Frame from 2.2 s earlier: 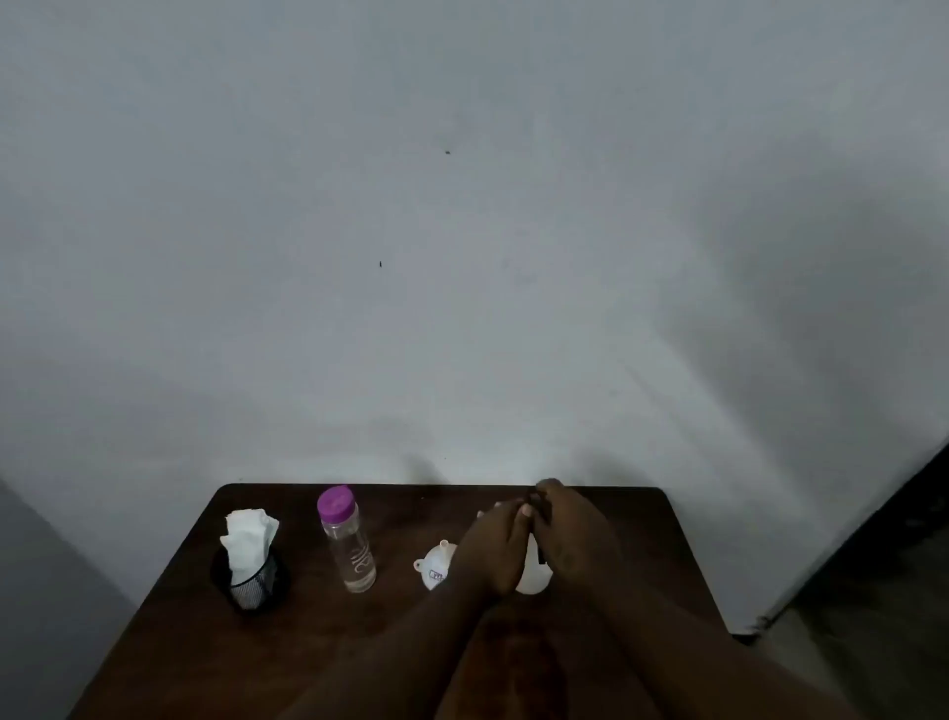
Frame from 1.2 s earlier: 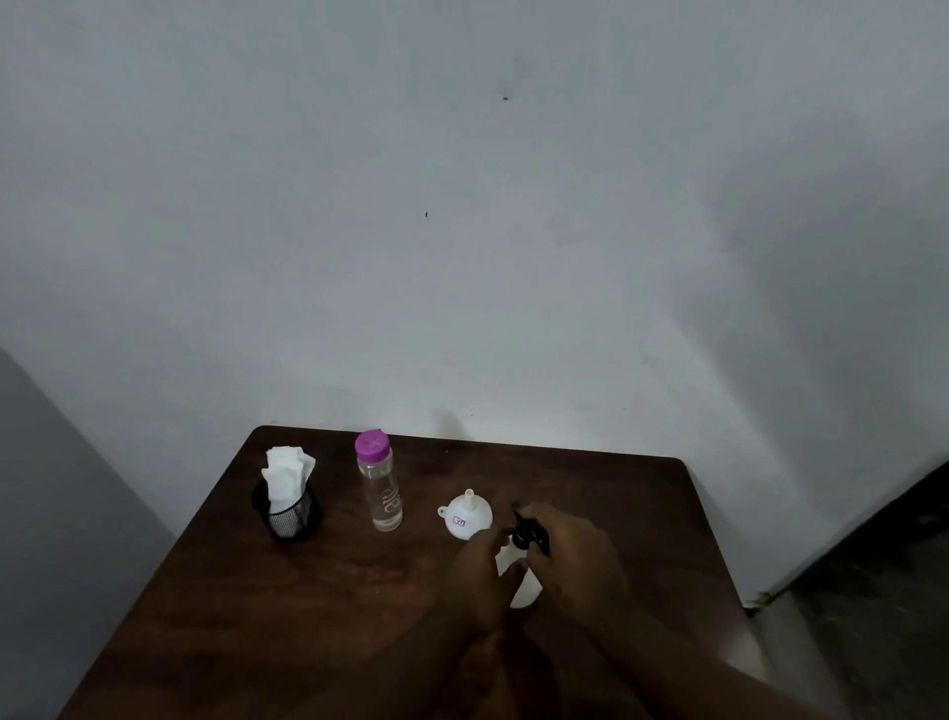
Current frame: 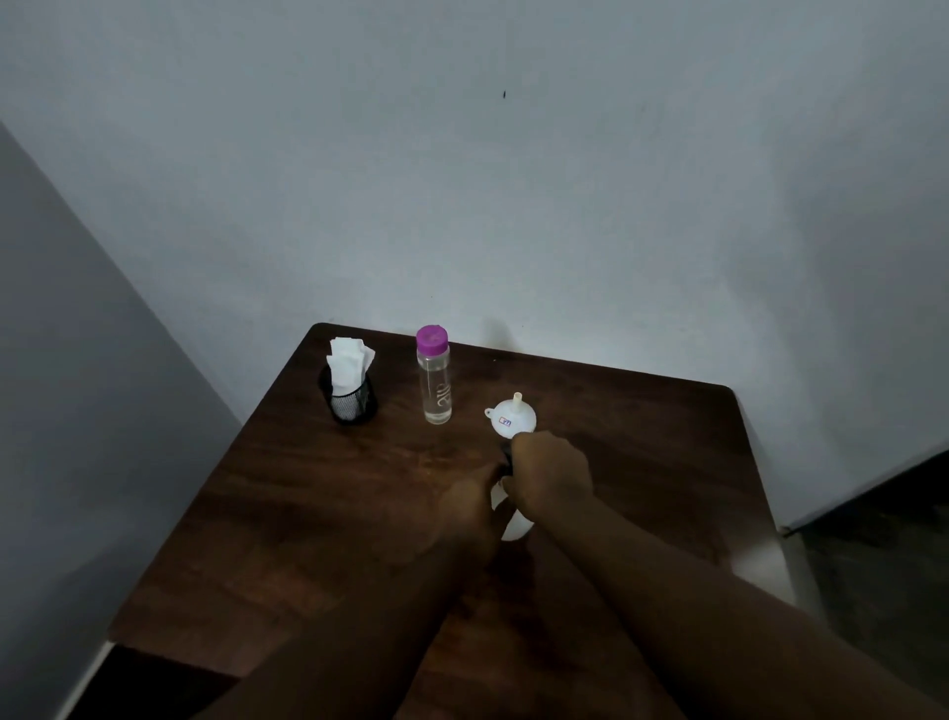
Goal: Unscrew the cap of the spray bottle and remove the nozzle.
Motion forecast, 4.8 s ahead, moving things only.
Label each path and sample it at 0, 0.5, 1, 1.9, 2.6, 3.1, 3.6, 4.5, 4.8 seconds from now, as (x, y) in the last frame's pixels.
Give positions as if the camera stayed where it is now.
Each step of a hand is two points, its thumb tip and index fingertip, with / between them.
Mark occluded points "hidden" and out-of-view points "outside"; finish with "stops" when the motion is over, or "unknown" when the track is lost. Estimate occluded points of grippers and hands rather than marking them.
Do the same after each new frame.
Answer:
black spray nozzle with tube: (507, 454) (508, 468) (515, 467) (513, 468) (520, 470) (514, 474) (517, 474) (540, 461) (567, 451)
left hand: (510, 494)/(500, 457) (513, 497)/(505, 469) (517, 494)/(510, 471) (517, 495)/(507, 470) (524, 488)/(523, 466) (531, 497)/(514, 470) (525, 497)/(514, 482) stops
right hand: (512, 469)/(517, 456) (505, 498)/(510, 467) (510, 493)/(518, 463) (509, 481)/(521, 463) (513, 486)/(523, 470) (515, 490)/(514, 479) (516, 492)/(520, 475) (533, 480)/(535, 445) (553, 473)/(557, 430)

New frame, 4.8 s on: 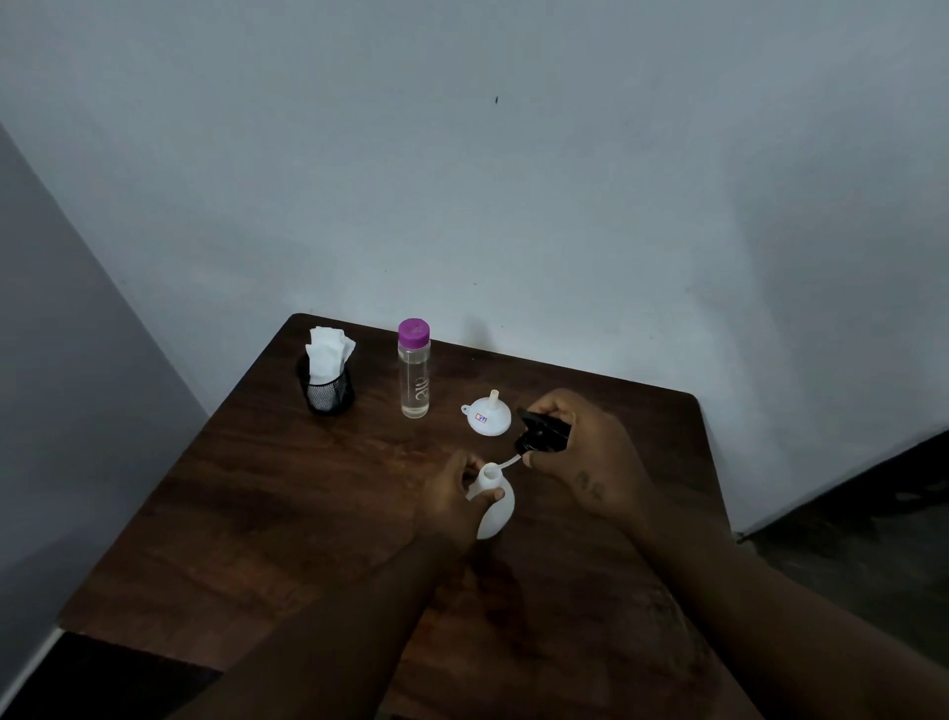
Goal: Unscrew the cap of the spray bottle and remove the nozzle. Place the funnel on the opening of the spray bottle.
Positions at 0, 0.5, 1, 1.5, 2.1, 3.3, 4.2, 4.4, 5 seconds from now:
black spray nozzle with tube: (543, 434) (624, 428) (688, 425) (710, 475) (606, 480) (567, 496) stops
white funnel: (488, 414) (488, 414) (488, 414) (488, 414) (488, 414) (487, 412) (490, 438) (496, 448) (498, 436)
left hand: (504, 490)/(487, 475) (501, 493)/(487, 476) (501, 494)/(487, 475) (503, 492)/(487, 474) (500, 493)/(487, 472) (502, 489)/(489, 468) (464, 437)/(469, 422) (470, 442)/(473, 442) (467, 429)/(475, 440)
right hand: (528, 461)/(533, 420) (588, 456)/(600, 409) (627, 450)/(654, 402) (682, 497)/(680, 455) (597, 511)/(577, 491) (496, 395)/(498, 392) (527, 425)/(523, 426) (519, 441)/(512, 444) (534, 428)/(526, 425)

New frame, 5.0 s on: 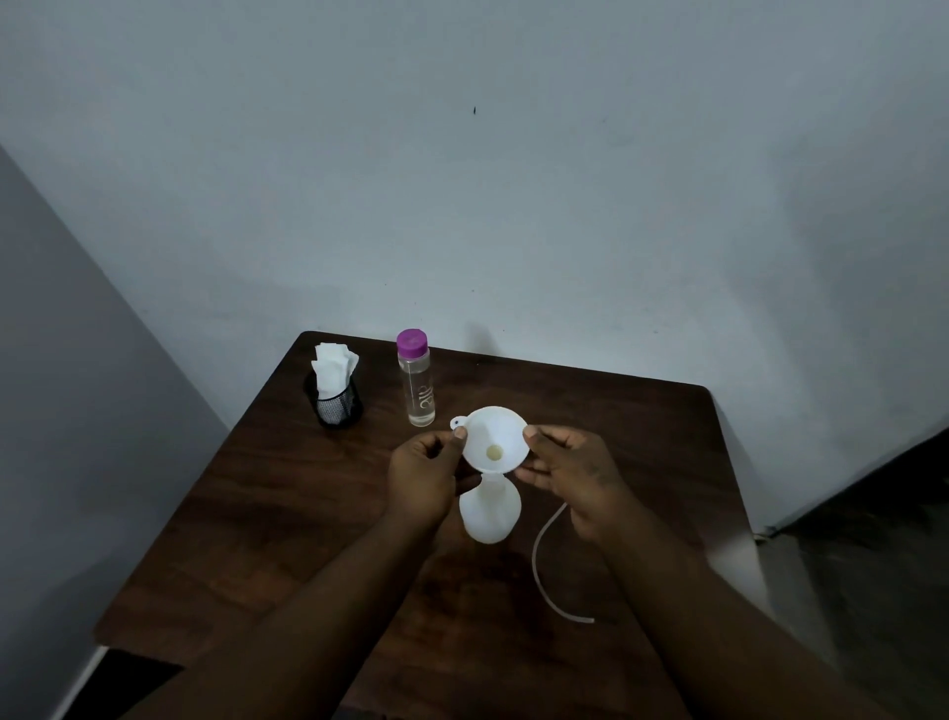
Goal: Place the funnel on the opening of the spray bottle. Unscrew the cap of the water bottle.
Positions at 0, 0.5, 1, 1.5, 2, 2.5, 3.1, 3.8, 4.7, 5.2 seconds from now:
white funnel: (494, 439) (497, 450) (495, 464) (496, 458) (496, 459) (502, 466) stops
clear water bottle: (418, 390) (418, 390) (418, 390) (418, 390) (418, 390) (418, 390) (425, 389) (526, 384) (587, 440) (587, 442)
purple bottle cap: (412, 343) (412, 343) (412, 343) (412, 343) (412, 343) (412, 343) (415, 342) (530, 316) (610, 365) (608, 365)
left hand: (462, 434)/(471, 445) (464, 446)/(473, 459) (464, 460)/(472, 471) (457, 451)/(469, 468) (449, 446)/(459, 465) (417, 397)/(407, 399) (435, 348)/(410, 337) (550, 329)/(531, 304) (621, 380)/(606, 356) (642, 388)/(596, 350)
right hand: (527, 430)/(520, 428) (526, 441)/(521, 441) (522, 455)/(518, 456) (526, 446)/(525, 449) (525, 438)/(521, 445) (514, 384)/(515, 390) (450, 363)/(455, 356) (513, 360)/(525, 334) (584, 412)/(599, 397) (588, 411)/(600, 389)

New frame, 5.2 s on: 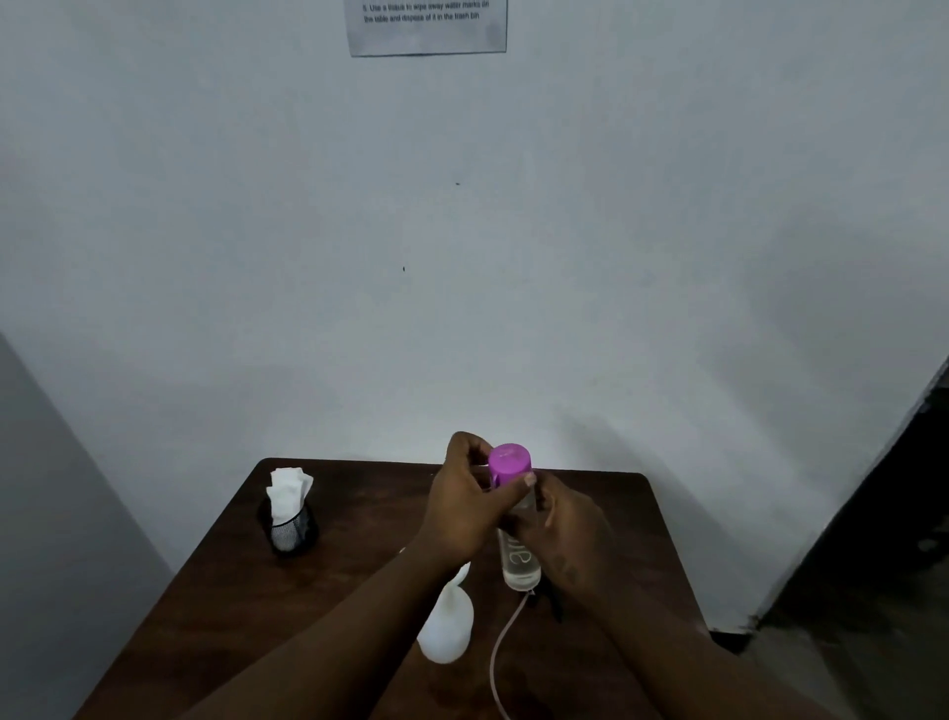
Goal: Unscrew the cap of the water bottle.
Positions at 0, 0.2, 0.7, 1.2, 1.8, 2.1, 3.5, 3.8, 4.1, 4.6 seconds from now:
clear water bottle: (517, 536) (517, 538) (525, 548) (529, 552) (538, 557) (534, 558) (532, 560) (534, 564) (533, 563) (529, 551)
purple bottle cap: (510, 462) (511, 465) (520, 475) (523, 480) (531, 486) (527, 485) (529, 489) (528, 493) (528, 492) (513, 466)
left hand: (536, 479)/(500, 450) (522, 480)/(509, 436) (533, 496)/(526, 461) (532, 503)/(529, 465) (545, 526)/(545, 448) (553, 515)/(530, 471) (529, 521)/(536, 473) (535, 549)/(546, 446) (538, 520)/(536, 484) (515, 467)/(512, 480)
right hand: (498, 504)/(513, 484) (499, 505)/(514, 492) (504, 521)/(520, 493) (509, 526)/(525, 503) (521, 523)/(530, 508) (509, 542)/(524, 506) (511, 544)/(527, 508) (514, 544)/(527, 508) (511, 550)/(526, 517) (509, 553)/(524, 512)

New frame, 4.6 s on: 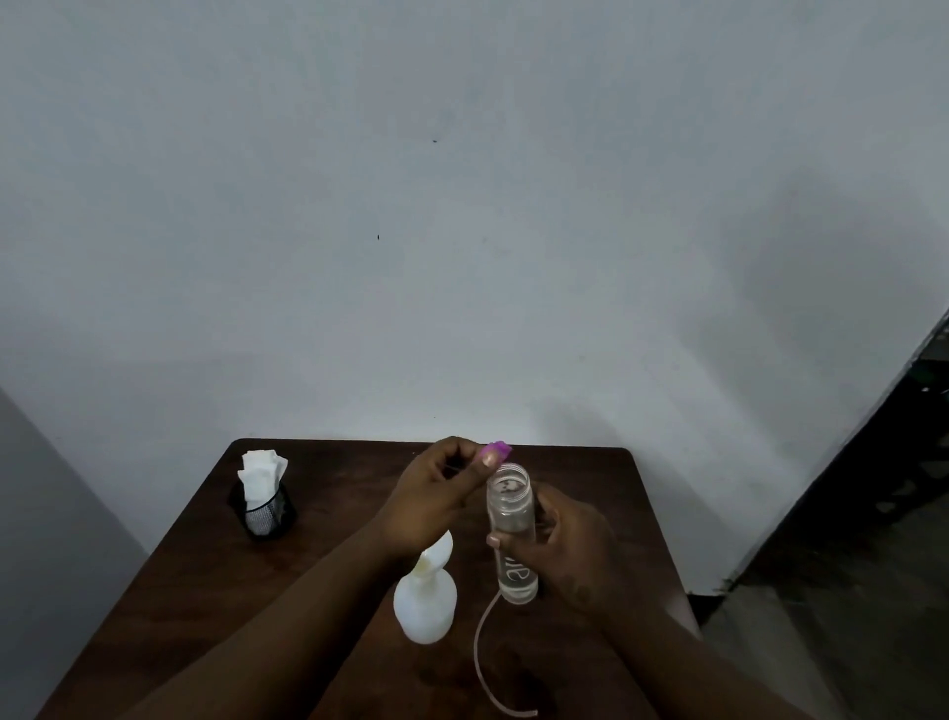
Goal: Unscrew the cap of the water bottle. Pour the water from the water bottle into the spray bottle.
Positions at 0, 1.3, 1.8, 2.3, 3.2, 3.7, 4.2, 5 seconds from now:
clear water bottle: (513, 536) (479, 568) (485, 564) (485, 551) (492, 550) stops
purple bottle cap: (497, 451) (326, 650) hidden hidden hidden hidden hidden hidden
left hand: (499, 453)/(496, 465) (339, 680)/(327, 638) (354, 569)/(356, 571) (384, 543)/(384, 551) stops
right hand: (493, 541)/(509, 497) (460, 573)/(479, 534) (459, 575)/(478, 531) (471, 574)/(475, 525) (484, 586)/(482, 528) stops

